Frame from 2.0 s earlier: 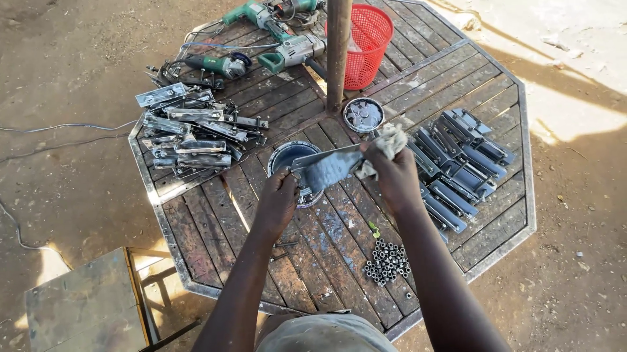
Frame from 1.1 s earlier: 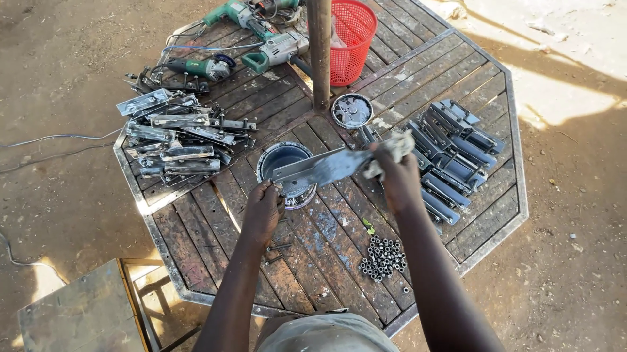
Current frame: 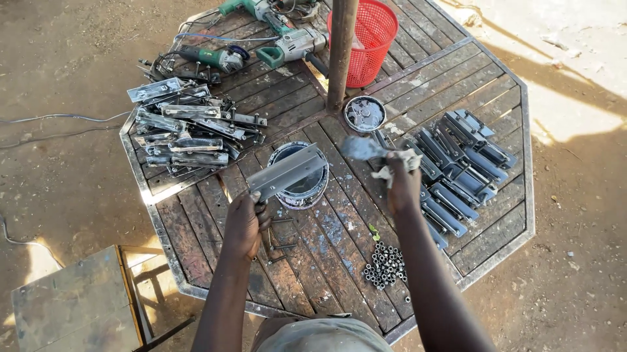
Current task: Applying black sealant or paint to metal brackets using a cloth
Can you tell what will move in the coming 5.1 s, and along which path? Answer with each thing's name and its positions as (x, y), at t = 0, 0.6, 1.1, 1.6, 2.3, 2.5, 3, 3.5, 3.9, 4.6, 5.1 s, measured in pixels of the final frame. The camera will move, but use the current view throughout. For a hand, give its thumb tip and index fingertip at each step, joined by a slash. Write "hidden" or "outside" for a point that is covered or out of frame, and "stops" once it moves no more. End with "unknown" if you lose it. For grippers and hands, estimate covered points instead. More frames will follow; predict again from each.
paintbrush with cloth-wrapped handle: (384, 155) (325, 161) (329, 164) stops
angled metal bracket plate: (285, 173) (248, 186) (248, 180) (224, 191) (228, 190) (241, 191) (261, 191) (274, 188) (280, 188) (284, 190) (296, 195)
metal bar with two bolts: (276, 233) (276, 233) (276, 233) (276, 233) (300, 235) (301, 243) (302, 203) (307, 196) (309, 196) (309, 202) (304, 199)
left hand: (259, 196)/(261, 201) (227, 210)/(228, 217) (227, 203)/(229, 210) (206, 217)/(212, 216) (220, 219)/(217, 223) (233, 224)/(228, 229) (255, 223)/(250, 230) (265, 220)/(264, 226) (270, 222)/(269, 229) (276, 224)/(274, 233) (282, 225)/(280, 231)
right hand: (386, 153)/(389, 152) (333, 160)/(326, 162) (355, 176)/(353, 177) (278, 232)/(286, 235) (301, 241)/(303, 233) (301, 237)/(307, 235) (305, 203)/(301, 203) (314, 205)/(308, 202) (316, 206)/(310, 203) (320, 209)/(314, 205) (320, 206)/(318, 193)

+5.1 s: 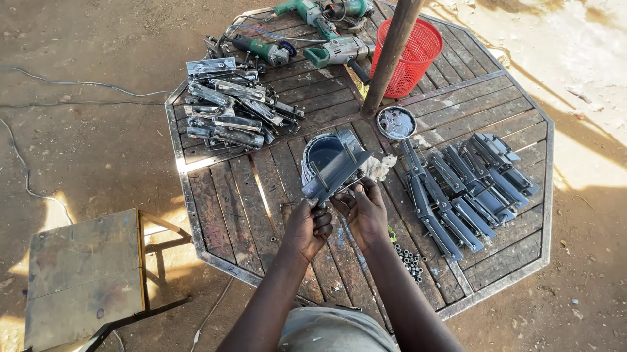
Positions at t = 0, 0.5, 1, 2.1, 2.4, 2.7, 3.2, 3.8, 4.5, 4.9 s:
paintbrush with cloth-wrapped handle: (372, 164) (372, 164) (372, 164) (372, 164) (372, 164) (372, 164) (372, 164) (372, 164) (356, 136) (335, 145)
angled metal bracket plate: (337, 174) (331, 177) (338, 187) (339, 220) (340, 220) (324, 193) (300, 193) (290, 199) (282, 191) (285, 187)
metal bar with two bolts: (343, 180) (335, 180) (341, 190) (337, 217) (339, 216) (327, 194) (302, 205) (293, 216) (276, 183) (278, 179)
left hand: (319, 201)/(317, 205) (318, 207)/(317, 211) (321, 213)/(320, 217) (326, 220)/(332, 227) (331, 213)/(327, 230) (297, 173)/(296, 187) (299, 193)/(311, 210) (296, 197)/(294, 217) (288, 192)/(254, 201) (291, 185)/(257, 196)
right hand: (359, 188)/(357, 177) (356, 193)/(351, 179) (367, 175)/(369, 166) (346, 211)/(331, 198) (352, 215)/(352, 208) (334, 194)/(338, 198) (299, 193)/(302, 196) (313, 203)/(316, 203) (359, 145)/(364, 135) (337, 144)/(344, 137)

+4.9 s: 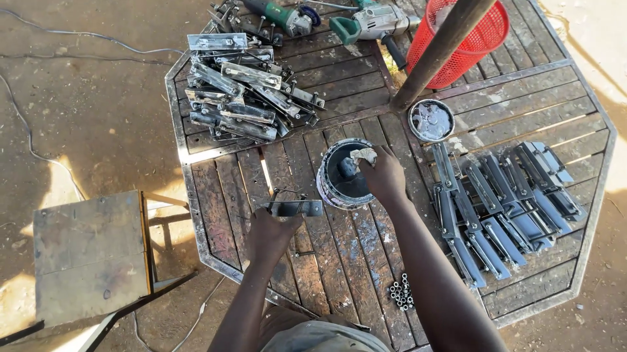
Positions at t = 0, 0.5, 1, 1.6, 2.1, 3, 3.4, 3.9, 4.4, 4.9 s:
paintbrush with cloth-wrapped handle: (358, 160) (395, 171) (381, 211) (392, 216) (397, 220) (354, 264) (352, 263) (378, 241) (393, 174) (387, 177)
angled metal bracket plate: (296, 208) (296, 201) (308, 196) (317, 200) (315, 197) (314, 233) (320, 234) (327, 213) (299, 219) (283, 241)
metal bar with two bolts: (289, 200) (294, 203) (305, 201) (312, 204) hidden hidden hidden hidden hidden hidden
left hand: (303, 211)/(264, 213) (310, 227)/(271, 202) (330, 227)/(286, 191) (336, 234)/(293, 193) (329, 217)/(294, 184) (333, 243)/(286, 231) (320, 237)/(290, 225) (326, 215)/(289, 207) (301, 219)/(277, 236) (284, 223)/(287, 255)
right hand: (361, 161)/(370, 150) (404, 165)/(405, 164) (399, 203)/(397, 209) (414, 208)/(411, 214) (419, 214)/(417, 218) (358, 284)/(361, 271) (360, 275)/(357, 264) (379, 252)/(381, 238) (390, 184)/(397, 187) (380, 180)/(399, 181)

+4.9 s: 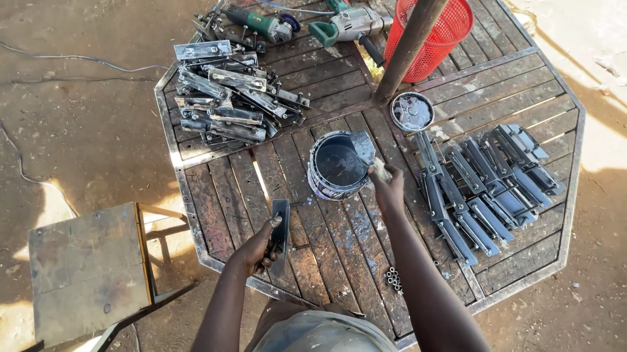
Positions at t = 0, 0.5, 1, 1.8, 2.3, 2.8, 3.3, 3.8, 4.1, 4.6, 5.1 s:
angled metal bracket plate: (279, 233) (250, 221) (250, 227) (228, 200) (279, 213) (285, 209) (297, 212) (297, 209) (301, 216) (306, 223) (316, 223)
metal bar with two bolts: hidden hidden hidden hidden (273, 220) (278, 219) (286, 220) (286, 219) (289, 225) (296, 228) (305, 227)
narrow metal clamp strip: (297, 225) (297, 225) (292, 220) (278, 160) (313, 175) (310, 206) (305, 213) (309, 212) (306, 213) (306, 213) (317, 213)
left hand: (279, 215)/(284, 247) (252, 206)/(261, 240) (237, 222)/(250, 246) (212, 190)/(245, 223) (262, 199)/(290, 234) (268, 199)/(294, 230) (280, 197)/(301, 231) (280, 196)/(302, 228) (289, 197)/(306, 228) (300, 204)/(312, 235) (308, 205)/(319, 238)
right hand: (367, 167)/(386, 168) (320, 220)/(324, 216) (287, 240)/(297, 241) (289, 184)/(284, 176) (321, 188)/(317, 196) (325, 219)/(320, 228) (327, 224)/(326, 232) (326, 227)/(323, 233) (321, 229)/(321, 233) (319, 235)/(320, 230) (316, 245)/(328, 204)

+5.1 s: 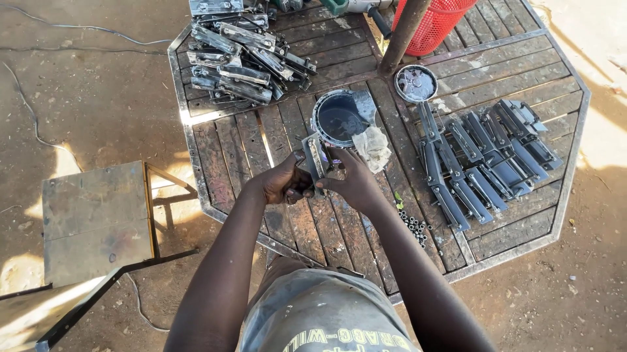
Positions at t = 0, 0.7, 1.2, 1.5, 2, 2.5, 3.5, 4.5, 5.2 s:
angled metal bracket plate: (315, 164) (326, 165) (343, 160) (360, 183) (393, 203) (469, 111) (439, 130) stops
metal bar with two bolts: (304, 170) (318, 167) (334, 162) (350, 181) (387, 201) hidden hidden hidden hidden
narrow metal clamp strip: (316, 158) (329, 166) (348, 156) (364, 178) (398, 199) (472, 109) (442, 130) stops
left hand: (308, 150)/(317, 185) (321, 147)/(327, 182) (342, 136)/(342, 180) (347, 149)/(344, 194) (325, 172)/(323, 194) (314, 182)/(319, 193) (258, 96)/(248, 87) (237, 109)/(239, 100) (222, 81)/(215, 86)
right hand: (314, 184)/(328, 150) (343, 163)/(343, 146) (344, 176)/(360, 153) (355, 191)/(358, 179) (390, 209)/(399, 203) (464, 114)/(483, 111) (333, 213)/(328, 211) (294, 174)/(292, 176) (274, 111)/(276, 116)

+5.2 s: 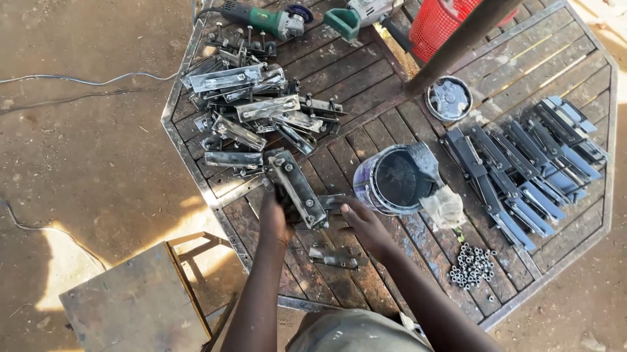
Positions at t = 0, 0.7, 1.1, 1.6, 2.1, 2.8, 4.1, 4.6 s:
bolted metal bracket: (297, 190) (370, 264) (377, 267) (459, 301) (457, 318) (445, 299) (453, 318) (455, 305)
bolted metal bracket: (284, 200) (300, 224) stops
left hand: (281, 188)/(278, 201) (355, 235)/(363, 244) (333, 241)/(357, 231) (424, 276)/(430, 263) (454, 286)/(423, 275) (444, 265)/(421, 257) (446, 277)/(430, 282) (442, 264)/(431, 267)
right hand: (343, 204)/(336, 198) (375, 270)/(371, 252) (395, 273)/(387, 262) (478, 301)/(461, 286) (460, 328)/(460, 308) (486, 317)/(485, 298) (484, 309)/(471, 291) (487, 303)/(472, 285)

